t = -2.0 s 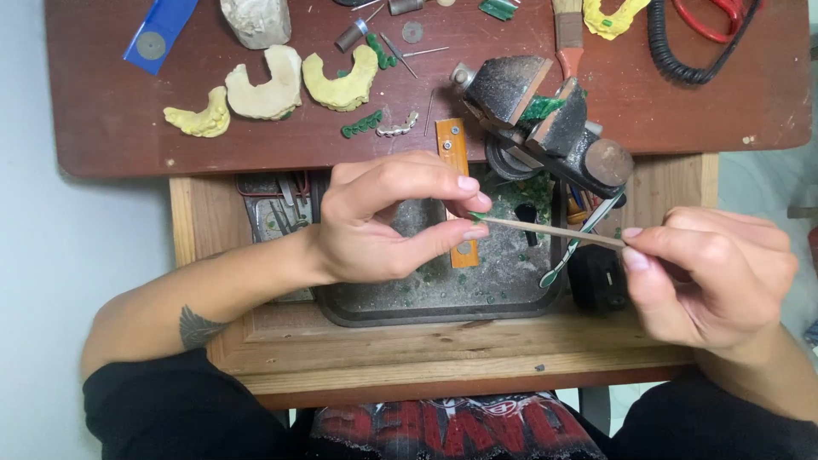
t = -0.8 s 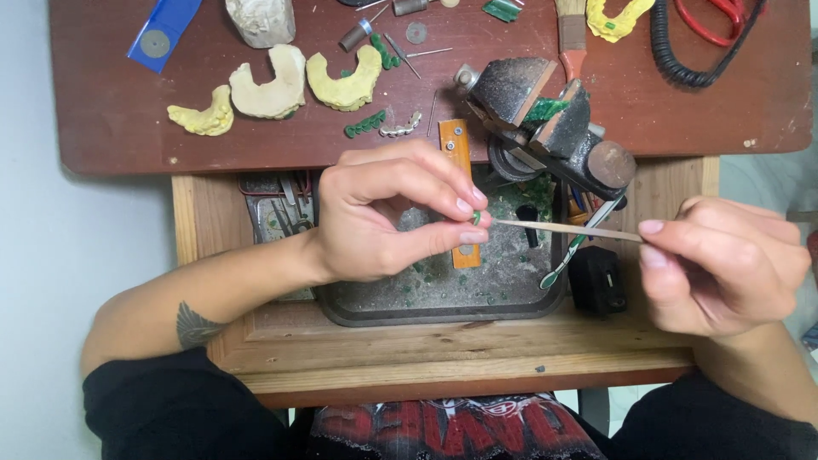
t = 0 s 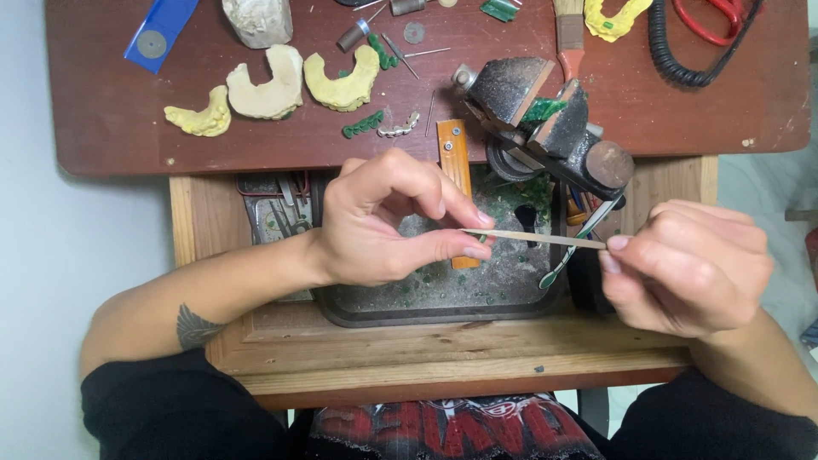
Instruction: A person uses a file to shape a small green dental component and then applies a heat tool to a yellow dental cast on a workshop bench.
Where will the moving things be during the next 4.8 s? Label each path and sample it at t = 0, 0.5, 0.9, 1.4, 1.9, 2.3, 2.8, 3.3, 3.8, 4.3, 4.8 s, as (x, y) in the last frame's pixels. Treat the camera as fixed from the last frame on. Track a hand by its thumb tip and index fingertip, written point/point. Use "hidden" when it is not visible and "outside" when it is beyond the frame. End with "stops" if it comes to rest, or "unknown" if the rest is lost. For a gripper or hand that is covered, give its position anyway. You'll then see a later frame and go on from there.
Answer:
thin metal needle file: (544, 238) (546, 243) (558, 249) (596, 229) (582, 245) (563, 255) (566, 257) (549, 254) (535, 255) stops
small green wax dental piece: (482, 238) (485, 245) (481, 241) (479, 239) (477, 236) (473, 248) (474, 249) (479, 249) stops
left hand: (481, 254)/(436, 216) (487, 260)/(446, 229) (486, 259)/(446, 234) (490, 253)/(485, 233) (485, 263)/(466, 240) (482, 273)/(458, 254) (484, 277)/(460, 257) (482, 275)/(461, 245) (486, 275)/(447, 236) (487, 279)/(450, 239) (485, 278)/(450, 228)
right hand: (609, 252)/(621, 243) (610, 254)/(618, 244) (620, 256)/(631, 246) (665, 241)/(676, 229) (648, 253)/(664, 247) (618, 267)/(638, 258) (621, 267)/(642, 262) (601, 266)/(617, 259) (586, 268)/(603, 261) stops

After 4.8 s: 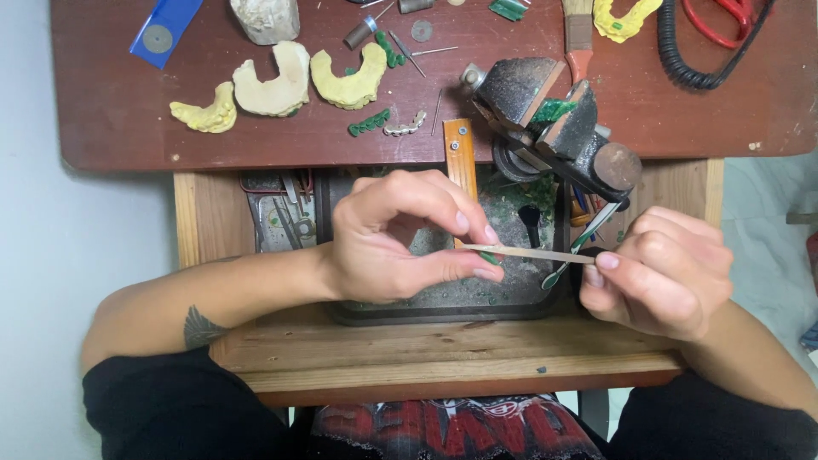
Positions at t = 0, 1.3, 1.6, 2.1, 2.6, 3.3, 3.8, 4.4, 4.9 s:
thin metal needle file: (539, 254) (555, 256) (593, 248) (584, 251) (553, 258) (547, 255) (544, 254) (551, 251) (558, 249)
left hand: (493, 279)/(460, 229) (489, 277)/(462, 236) (493, 259)/(492, 235) (491, 267)/(483, 243) (488, 279)/(470, 255) (488, 276)/(462, 248) (484, 270)/(462, 242) (485, 272)/(460, 245) (488, 276)/(463, 245)
right hand: (592, 270)/(609, 260) (616, 271)/(634, 267) (656, 261)/(678, 255) (644, 259)/(661, 253) (611, 268)/(627, 256) (612, 263)/(625, 251) (599, 253)/(604, 240) (602, 242)/(608, 231) (605, 242)/(610, 234)

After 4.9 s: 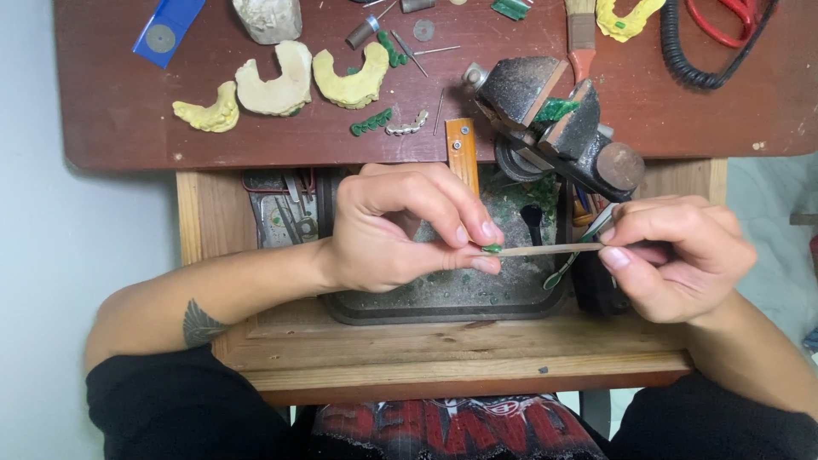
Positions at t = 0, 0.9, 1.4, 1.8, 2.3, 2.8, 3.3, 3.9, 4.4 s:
thin metal needle file: (560, 249) (575, 250) (578, 255) (579, 256) (573, 259) (564, 261) (555, 257) stops
left hand: (489, 275)/(464, 245) (490, 272)/(466, 248) (491, 274)/(476, 254) (496, 273)/(490, 249) (493, 266)/(481, 218) stops
right hand: (606, 242)/(612, 234) (628, 241)/(639, 232) (639, 247)/(653, 240) (643, 254)/(655, 244) (635, 263)/(652, 253) (626, 265)/(643, 255) (613, 262)/(632, 252) stops

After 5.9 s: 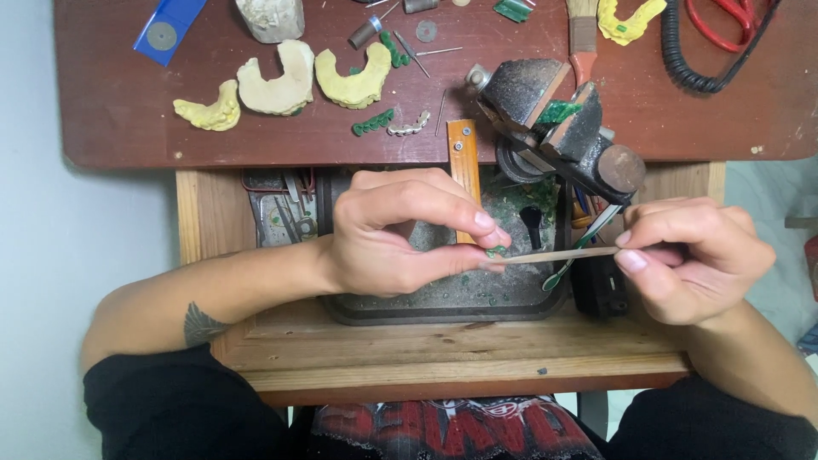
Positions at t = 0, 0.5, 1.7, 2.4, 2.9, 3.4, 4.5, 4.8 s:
thin metal needle file: (567, 254) (557, 250) (586, 250) (552, 239) (543, 239) (556, 244) (556, 250) (579, 238)
small green wax dental piece: (496, 250) (496, 249) hidden (493, 229) (492, 232) (496, 237) (495, 243) (495, 247)
left hand: (500, 260)/(483, 223) (500, 269)/(483, 225) (502, 260)/(498, 237) (503, 247)/(490, 217) (506, 251)/(493, 225) (509, 255)/(495, 228) stops
right hand: (621, 244)/(628, 238) (611, 240)/(617, 233) (652, 251)/(669, 241) (614, 249)/(628, 239) (604, 245)/(616, 235) (615, 247)/(630, 237) (614, 252)/(628, 242) (641, 238)/(652, 228)

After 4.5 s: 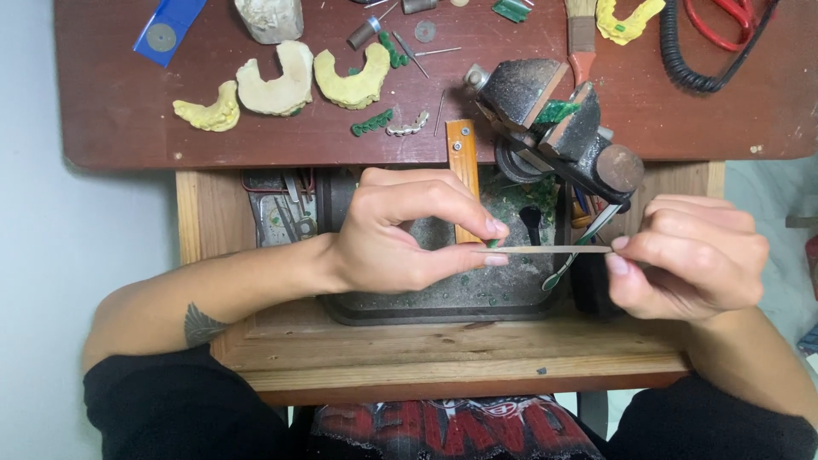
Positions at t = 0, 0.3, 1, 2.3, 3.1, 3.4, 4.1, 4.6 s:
thin metal needle file: (555, 249) (577, 238) (572, 245) (547, 245) (549, 245) (546, 248) (560, 251) (562, 251)
right hand: (612, 251)/(626, 241) (639, 237)/(651, 228) (633, 242)/(647, 235) (607, 255)/(624, 242) (608, 254)/(627, 242) (605, 256)/(624, 244) (620, 256)/(637, 246) (620, 252)/(634, 242)

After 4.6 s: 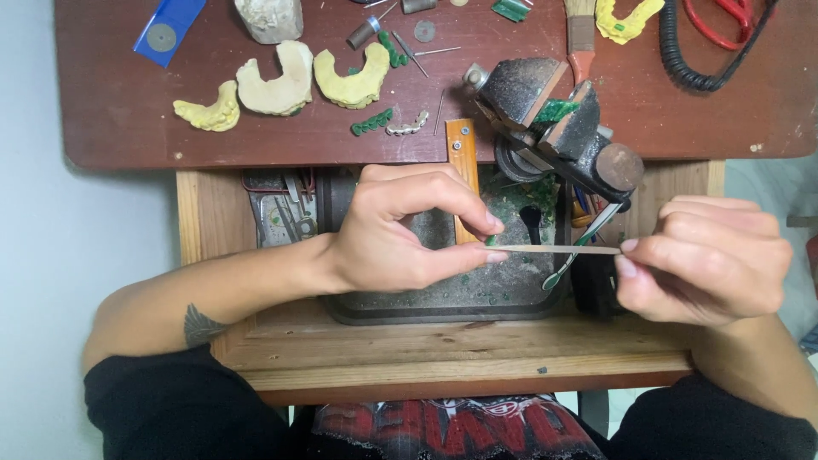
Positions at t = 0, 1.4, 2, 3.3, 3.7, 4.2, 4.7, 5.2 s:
thin metal needle file: (561, 249) (558, 238) (588, 228) (563, 236) (570, 239) (568, 244) (563, 241) (589, 248)
left hand: (506, 252)/(491, 229) (507, 237)/(486, 217) (504, 248)/(495, 227) (497, 254)/(465, 225) stops
right hand: (619, 250)/(633, 241) (612, 244)/(627, 234) (650, 235)/(672, 226) (623, 243)/(640, 236) (625, 243)/(647, 237) (626, 250)/(644, 243) (623, 248)/(640, 238) (646, 256)/(666, 247)

